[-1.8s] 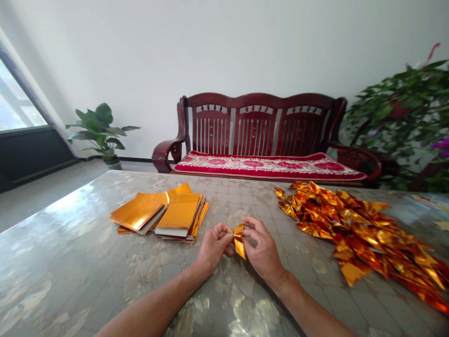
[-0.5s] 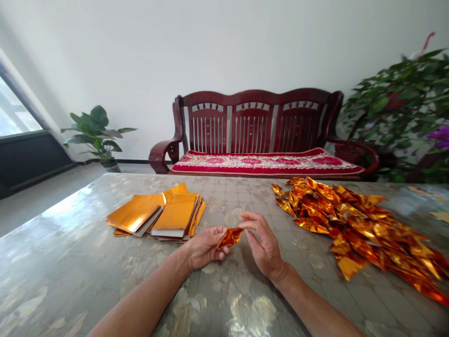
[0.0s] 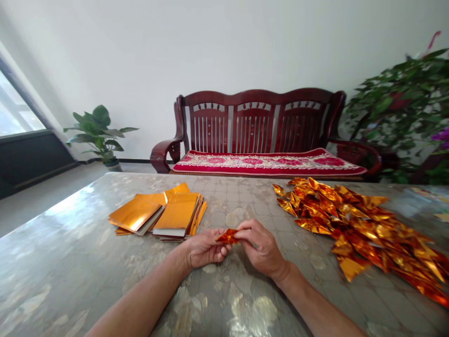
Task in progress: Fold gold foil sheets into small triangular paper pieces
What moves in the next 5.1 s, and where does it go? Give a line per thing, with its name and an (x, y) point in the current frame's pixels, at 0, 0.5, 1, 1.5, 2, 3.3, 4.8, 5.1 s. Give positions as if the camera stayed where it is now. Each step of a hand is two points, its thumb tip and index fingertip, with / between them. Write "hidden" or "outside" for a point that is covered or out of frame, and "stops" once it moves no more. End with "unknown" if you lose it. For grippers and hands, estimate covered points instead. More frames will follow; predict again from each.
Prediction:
folded gold foil piece: (229, 237) (235, 228) (235, 232) (234, 235) (234, 235) (234, 235) (235, 239) (234, 239)
left hand: (228, 238)/(230, 236) (226, 230)/(229, 219) (229, 236)/(235, 237) (233, 240)/(240, 241) (233, 240)/(234, 244) (232, 236)/(235, 239) (234, 238)/(233, 246) (234, 237)/(233, 245)
right hand: (243, 237)/(234, 237) (249, 233)/(243, 234) (246, 234)/(239, 236) (241, 237)/(235, 238) (240, 238)/(233, 240) (241, 236)/(238, 241) (239, 238)/(239, 245) (239, 238)/(238, 245)

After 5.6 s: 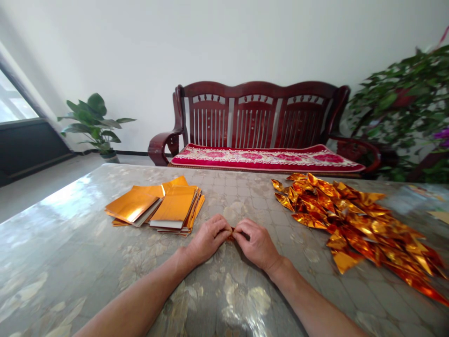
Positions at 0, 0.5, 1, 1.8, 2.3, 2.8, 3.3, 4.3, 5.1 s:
left hand: (231, 231)/(230, 238) (230, 232)/(230, 238) (231, 229)/(234, 231) (223, 230)/(229, 231) (221, 231)/(222, 234) (221, 228)/(226, 219) (222, 229)/(229, 216) (232, 231)/(232, 230) (231, 223)/(225, 225)
right hand: (236, 232)/(236, 238) (239, 232)/(238, 239) (240, 228)/(238, 234) (243, 232)/(232, 230) (243, 231)/(233, 232) (244, 230)/(234, 231) (248, 227)/(235, 221) (245, 226)/(234, 223) (239, 229)/(235, 227)

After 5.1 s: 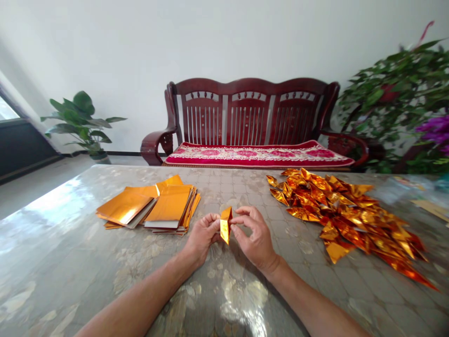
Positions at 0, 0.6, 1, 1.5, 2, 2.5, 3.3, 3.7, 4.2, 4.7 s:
left hand: (227, 220)/(221, 222) (229, 221)/(223, 226) (224, 223)/(223, 220) (228, 232)/(231, 228) (226, 228)/(227, 231) (226, 233)/(230, 233) (228, 232)/(230, 231) (227, 239)/(232, 230) (222, 226)/(223, 228) (214, 219)/(215, 220)
right hand: (235, 225)/(231, 223) (233, 223)/(230, 224) (236, 220)/(233, 223) (234, 223)/(234, 228) (235, 225)/(232, 228) (236, 223)/(234, 229) (235, 223)/(234, 227) (237, 220)/(235, 223) (235, 219)/(231, 226) (249, 219)/(240, 215)

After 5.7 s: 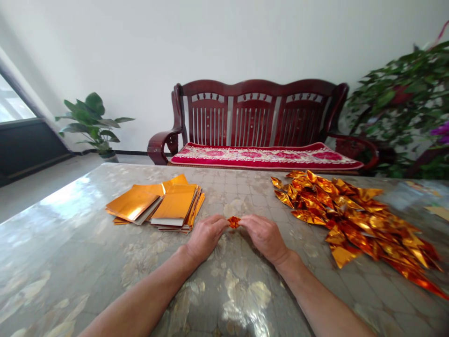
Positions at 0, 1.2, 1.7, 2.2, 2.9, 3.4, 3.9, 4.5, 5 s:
left hand: (228, 227)/(232, 229) (226, 223)/(230, 223) (223, 224)/(227, 213) (223, 225)/(228, 213) (222, 225)/(228, 212) (222, 223)/(226, 222) (222, 224)/(225, 227) (224, 225)/(231, 225) unknown

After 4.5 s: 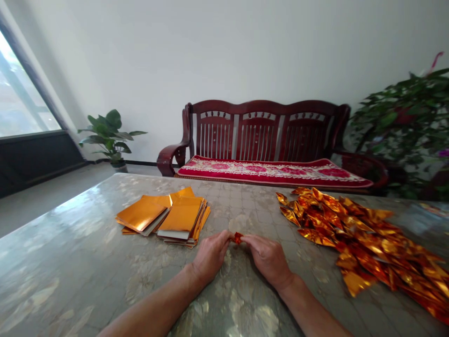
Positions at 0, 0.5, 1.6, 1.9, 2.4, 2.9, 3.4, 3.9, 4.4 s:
folded gold foil piece: (238, 238) (237, 239) (236, 238) (236, 239) (236, 234) (237, 236) (257, 219) (393, 219) hidden
right hand: (252, 241)/(239, 239) (253, 241)/(240, 238) (251, 241)/(239, 238) (252, 242)/(239, 240) (253, 240)/(241, 236) (253, 238)/(247, 235) (272, 227)/(268, 217) (410, 238)/(412, 229) (373, 228)/(364, 214)

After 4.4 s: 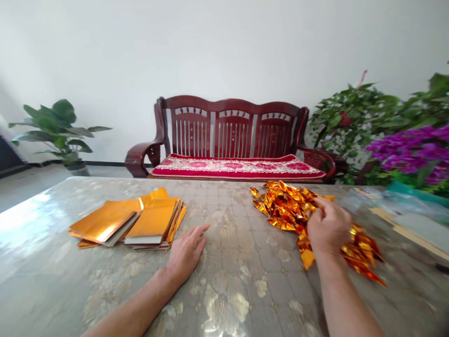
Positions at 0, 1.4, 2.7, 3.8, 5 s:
gold foil sheet with white back: (153, 219) (153, 209) (223, 236) (214, 231) (217, 229)
left hand: (204, 238)/(209, 229) (159, 216)/(157, 221) (215, 249)/(218, 250) (202, 246)/(215, 233) (209, 243)/(205, 247)
right hand: (322, 211)/(316, 200) (251, 228)/(242, 229) (237, 224)/(236, 229) (230, 238)/(225, 243) (229, 238)/(231, 246)

